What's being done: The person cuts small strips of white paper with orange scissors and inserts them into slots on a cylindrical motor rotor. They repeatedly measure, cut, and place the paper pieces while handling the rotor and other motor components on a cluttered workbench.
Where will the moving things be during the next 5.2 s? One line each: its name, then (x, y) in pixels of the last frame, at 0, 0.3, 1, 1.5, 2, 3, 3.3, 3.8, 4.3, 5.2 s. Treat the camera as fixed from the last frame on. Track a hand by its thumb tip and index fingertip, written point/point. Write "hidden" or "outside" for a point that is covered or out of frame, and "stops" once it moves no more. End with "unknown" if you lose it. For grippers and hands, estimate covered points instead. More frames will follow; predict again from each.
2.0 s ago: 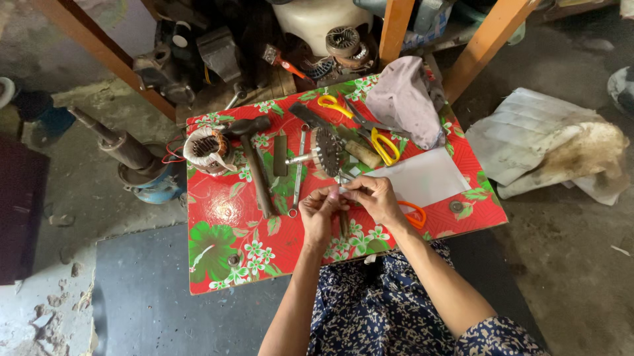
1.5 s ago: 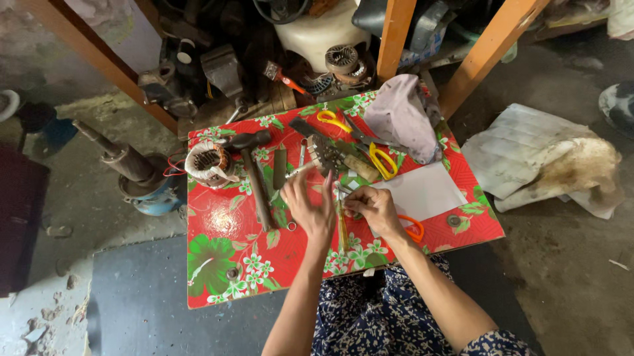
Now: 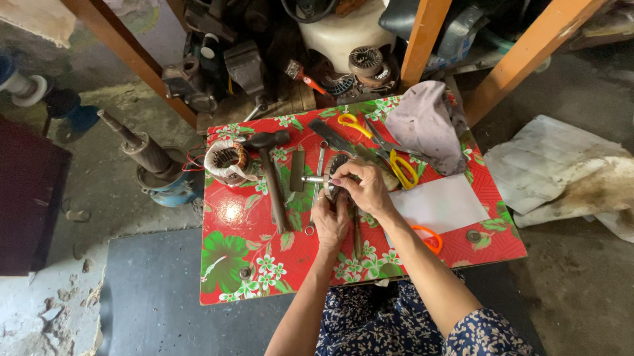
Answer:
left hand: (341, 195)/(339, 191) (345, 195)/(337, 188) (344, 193)/(337, 191) (342, 195)/(320, 174) (342, 191)/(321, 174) (346, 191)/(329, 183) (347, 193)/(339, 194) stops
right hand: (335, 180)/(336, 177) (337, 177)/(338, 174) (336, 177)/(336, 175) (344, 184)/(339, 176) (342, 187)/(337, 176) (385, 173)/(382, 163) (382, 191)/(375, 182) (376, 193)/(377, 188) (374, 199)/(372, 188) (372, 204)/(378, 191)

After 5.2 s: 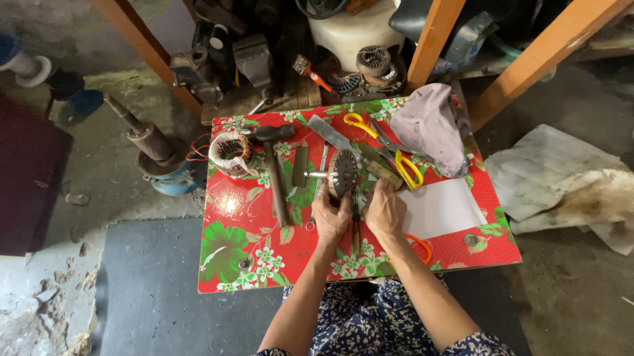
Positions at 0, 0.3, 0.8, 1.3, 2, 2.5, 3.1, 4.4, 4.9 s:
small white paper strip: hidden hidden (357, 192) (358, 199) (349, 205) (349, 205) (353, 199) (357, 174) (337, 173)
left hand: (347, 194)/(338, 189) (349, 192)/(339, 191) (349, 192)/(339, 205) (353, 201)/(351, 204) (344, 201)/(346, 204) (344, 203)/(345, 203) (345, 204)/(341, 200) (345, 182)/(332, 175) (348, 183)/(339, 178)
right hand: (373, 203)/(379, 190) (365, 191)/(367, 180) (362, 190)/(361, 188) (361, 199)/(360, 192) (353, 212)/(350, 200) (353, 211)/(350, 199) (355, 202)/(355, 197) (361, 177)/(361, 175) (348, 170)/(346, 168)

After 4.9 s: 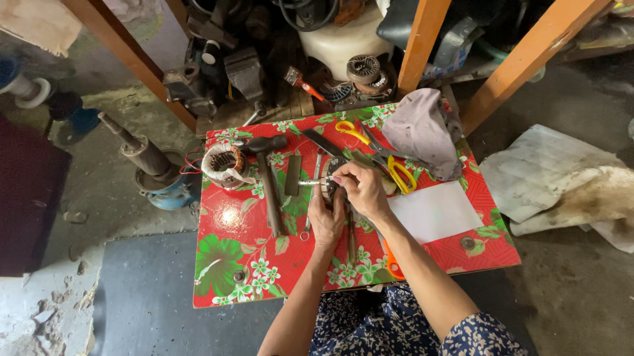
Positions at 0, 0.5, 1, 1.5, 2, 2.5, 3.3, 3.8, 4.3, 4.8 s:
left hand: (340, 189)/(331, 185) (339, 191)/(331, 187) (338, 193)/(329, 187) (337, 193)/(323, 182) (338, 191)/(325, 179) (338, 193)/(318, 176) (338, 192)/(318, 175) (337, 192)/(315, 175) (338, 191)/(320, 172) (339, 191)/(321, 172)
right hand: (339, 176)/(337, 175) (332, 177)/(335, 175) (333, 179)/(332, 177) (332, 177)/(336, 177) (337, 176)/(337, 174) (338, 190)/(335, 180) (333, 193)/(331, 181) (337, 190)/(336, 178) stops

